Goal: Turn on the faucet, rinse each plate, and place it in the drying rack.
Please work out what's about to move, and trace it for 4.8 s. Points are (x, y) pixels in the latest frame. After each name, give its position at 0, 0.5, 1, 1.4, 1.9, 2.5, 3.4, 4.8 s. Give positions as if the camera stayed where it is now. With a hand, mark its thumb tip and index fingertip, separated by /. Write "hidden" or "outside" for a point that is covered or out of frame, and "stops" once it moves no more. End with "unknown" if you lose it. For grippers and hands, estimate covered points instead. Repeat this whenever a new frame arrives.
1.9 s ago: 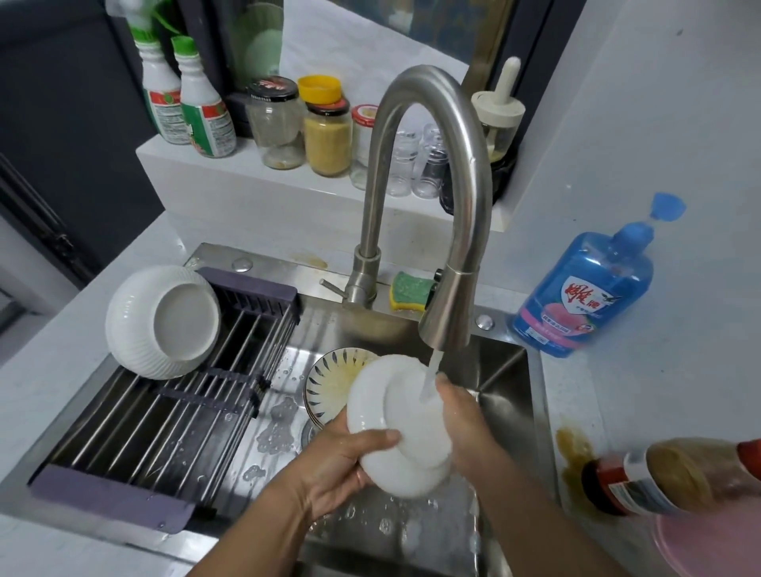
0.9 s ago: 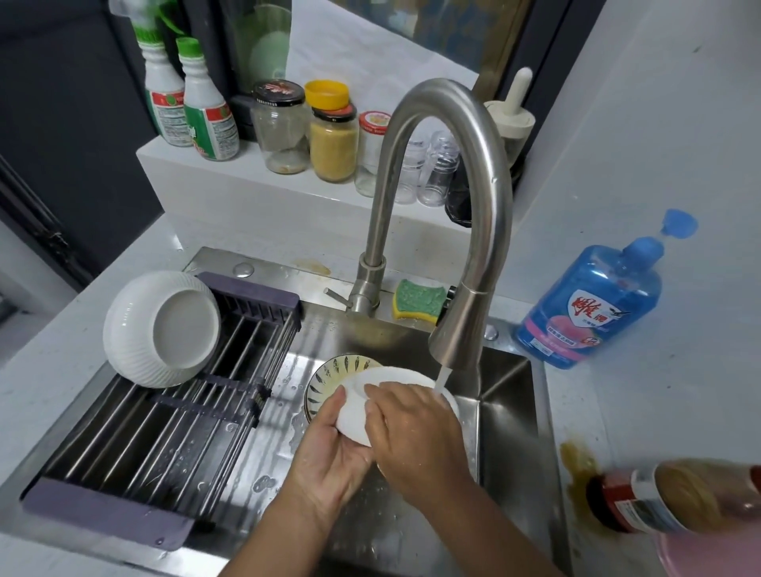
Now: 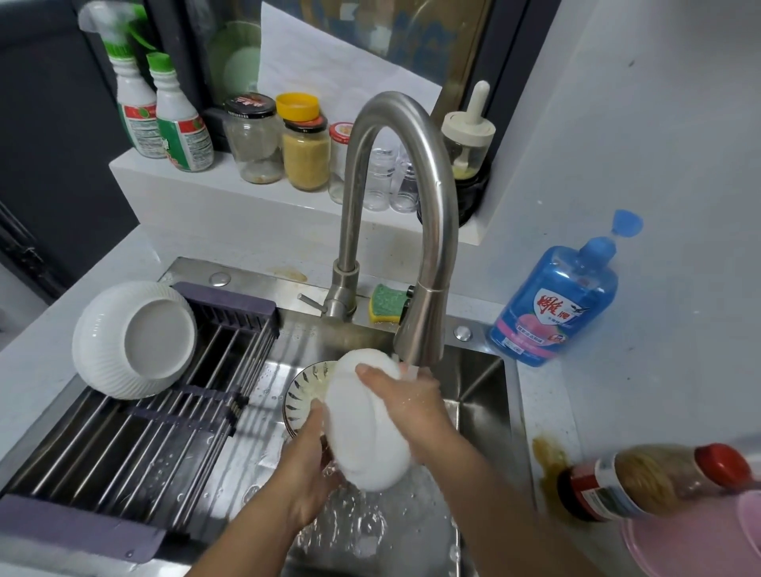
white ribbed plate with dark rim: (366, 420) (368, 420) (360, 408) (364, 396) (361, 384) (367, 418) (388, 415) (248, 367)
left hand: (317, 401)/(343, 416) (338, 414)/(350, 418) (325, 399)/(331, 411) (374, 460)/(366, 423) (371, 457)/(372, 419) (329, 425)/(334, 403) (331, 383)/(366, 414) (220, 354)/(211, 320)
right hand: (360, 363)/(388, 375) (356, 429)/(375, 452) (411, 385)/(422, 378) (400, 415)/(397, 413) (393, 411)/(378, 419) (407, 382)/(398, 393) (342, 438)/(329, 417) (292, 355)/(292, 362)

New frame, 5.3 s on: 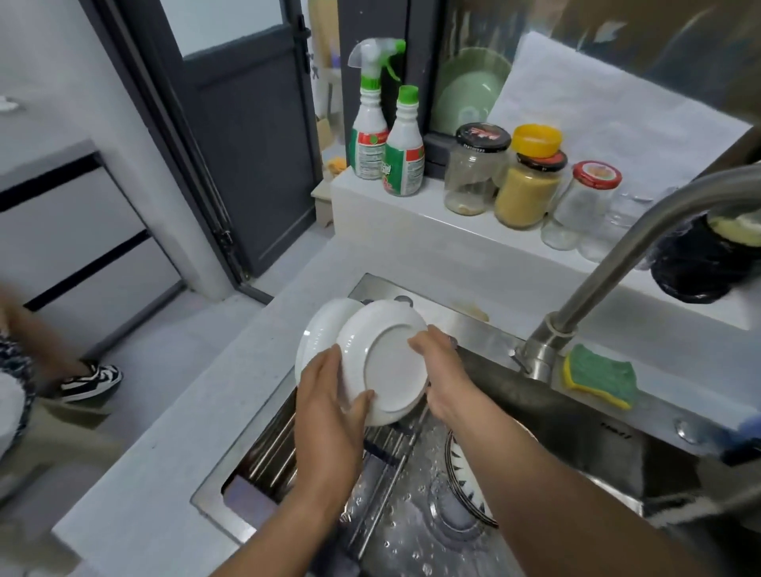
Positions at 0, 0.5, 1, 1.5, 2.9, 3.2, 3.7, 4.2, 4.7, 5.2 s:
white ribbed plate with dark rim: (383, 362) (352, 361) (347, 356) (347, 353) (347, 361) stops
small plate with blue petal pattern: (473, 476) (473, 476) (473, 476) (473, 476) (508, 470) (529, 491) (597, 530) (595, 519) (616, 540) (626, 558)
left hand: (370, 391)/(335, 345) (341, 400)/(304, 363) (347, 409)/(311, 366) (358, 412)/(325, 363) (481, 505)/(491, 510) (492, 510)/(497, 504) (570, 575)/(557, 521) (548, 507)/(529, 473) outside/(607, 561) outside/(645, 550)
right hand: (411, 341)/(411, 333) (372, 342)/(375, 325) (372, 334)/(374, 316) (385, 347)/(385, 328) (548, 539)/(539, 542) (589, 514)/(574, 530) (649, 547)/(637, 547) (658, 538)/(632, 539) outside (637, 472)/(624, 464)

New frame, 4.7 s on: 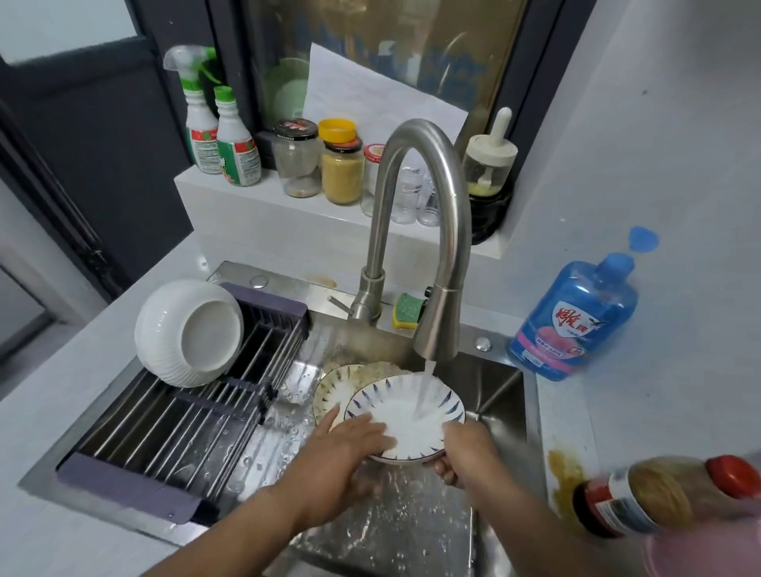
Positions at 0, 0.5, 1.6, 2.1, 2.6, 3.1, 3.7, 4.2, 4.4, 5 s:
small plate with blue petal pattern: (404, 418) (395, 420) (389, 406) (398, 420) (410, 426) (409, 406) (385, 384) (383, 409) (380, 411) (378, 385)
left hand: (389, 480)/(400, 436) (401, 433)/(409, 411) (353, 402)/(370, 403) (363, 383)/(361, 390) (399, 349)/(413, 368) (395, 372)/(413, 385) (368, 368)/(404, 394) (354, 403)/(362, 407) (351, 395)/(352, 402) (413, 447)/(415, 432)
right hand: (451, 439)/(431, 447) (409, 362)/(417, 366) (428, 381)/(420, 395) (415, 359)/(412, 385) (416, 365)/(414, 388) (434, 365)/(424, 380) (377, 379)/(383, 403) (364, 422)/(369, 434) (399, 412)/(405, 422) (415, 400)/(411, 402)

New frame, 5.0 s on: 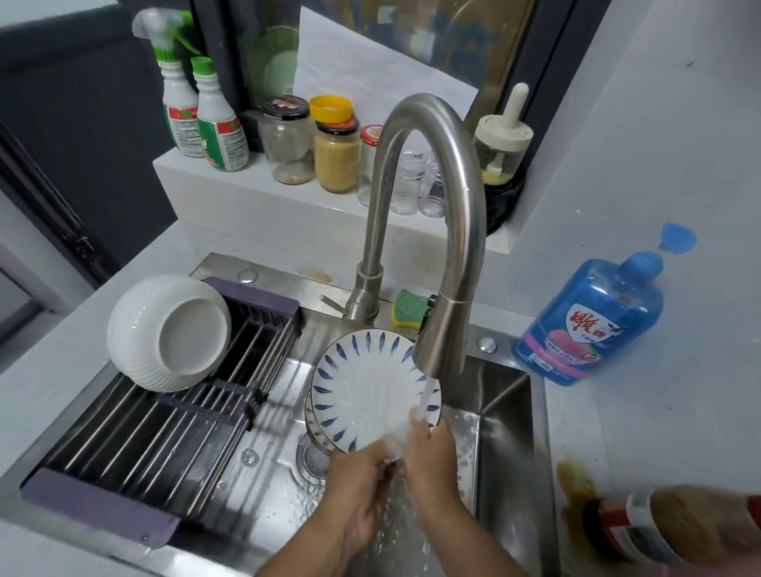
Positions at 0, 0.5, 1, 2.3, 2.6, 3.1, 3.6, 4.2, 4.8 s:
small plate with blue petal pattern: (375, 395) (376, 406) (383, 416) (371, 415) (382, 425) (381, 399) (395, 412) (404, 417) (304, 370)
left hand: (412, 464)/(414, 446) (361, 440)/(354, 415) (344, 395)/(354, 396) (321, 356)/(359, 400) (347, 432)/(345, 409) (366, 395)/(357, 386) (369, 405)/(374, 409) (398, 411)/(398, 397) (306, 352)/(307, 317)
right hand: (415, 409)/(410, 412) (412, 421)/(400, 424) (424, 392)/(437, 380) (383, 407)/(387, 417) (408, 369)/(409, 392) (428, 393)/(426, 391) (422, 379)/(408, 392) (423, 404)/(412, 428) (311, 393)/(290, 402)

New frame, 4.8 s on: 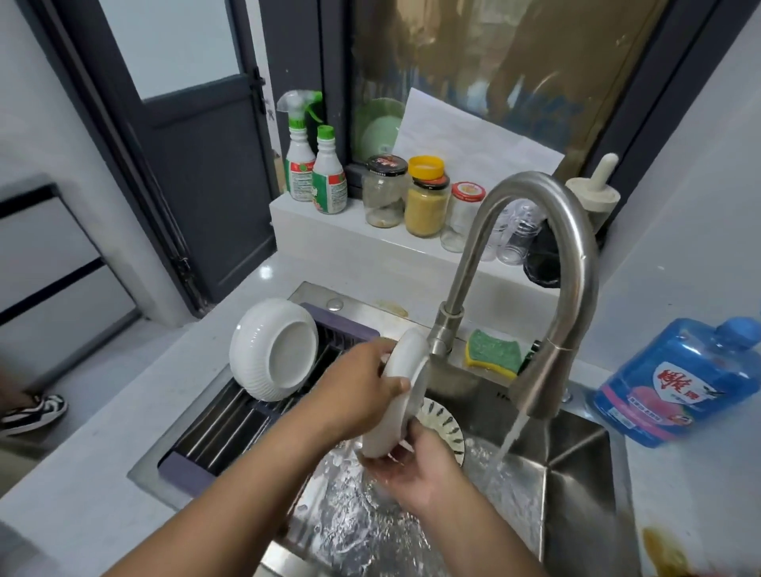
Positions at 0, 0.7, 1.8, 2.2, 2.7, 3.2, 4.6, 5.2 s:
small plate with blue petal pattern: (397, 394) (293, 350) (285, 347) (288, 349) (276, 345) (277, 343) (290, 354) (290, 354)
small plate with blue petal pattern: (438, 433) (438, 433) (438, 433) (438, 433) (438, 433) (438, 433) (418, 440) (429, 452)
left hand: (408, 378)/(407, 347) (281, 321)/(277, 306) (300, 355)/(300, 322) (293, 357)/(294, 328) (286, 360)/(284, 319) (289, 386)/(284, 315) (389, 464)/(385, 464) (395, 464)/(393, 463)
right hand: (398, 416)/(378, 422) (301, 379)/(282, 389) (301, 381)/(292, 381) (302, 375)/(299, 376) (303, 323)/(316, 320) (298, 316)/(315, 309) (444, 468)/(448, 483) (473, 462)/(463, 482)

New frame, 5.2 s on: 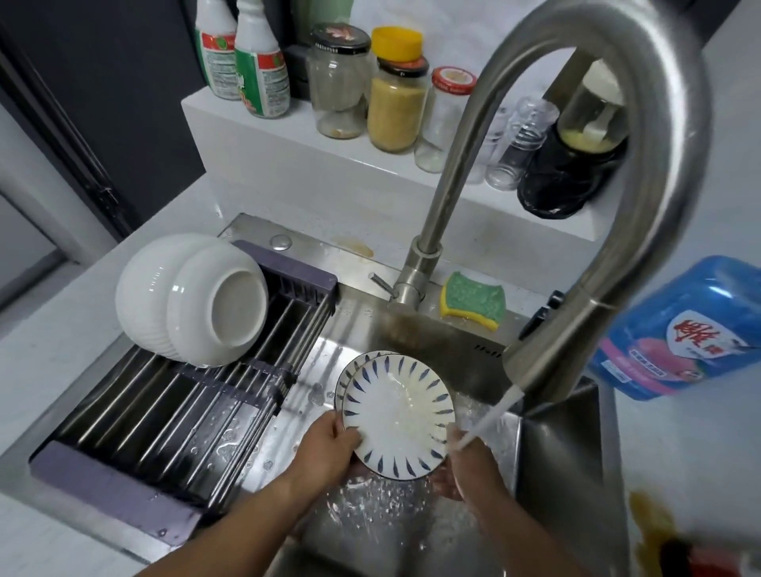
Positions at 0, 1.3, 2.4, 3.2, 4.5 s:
small plate with blue petal pattern: (398, 416) (500, 464) (478, 463) (463, 432) (496, 492)
left hand: (358, 433)/(356, 431) (452, 486)/(457, 482) (445, 477)/(437, 417) (424, 373)/(454, 395) (474, 366)/(487, 341)
right hand: (448, 426)/(436, 446) (538, 382)/(514, 421) (505, 373)/(503, 385) (433, 401)/(415, 366) (482, 374)/(475, 399)

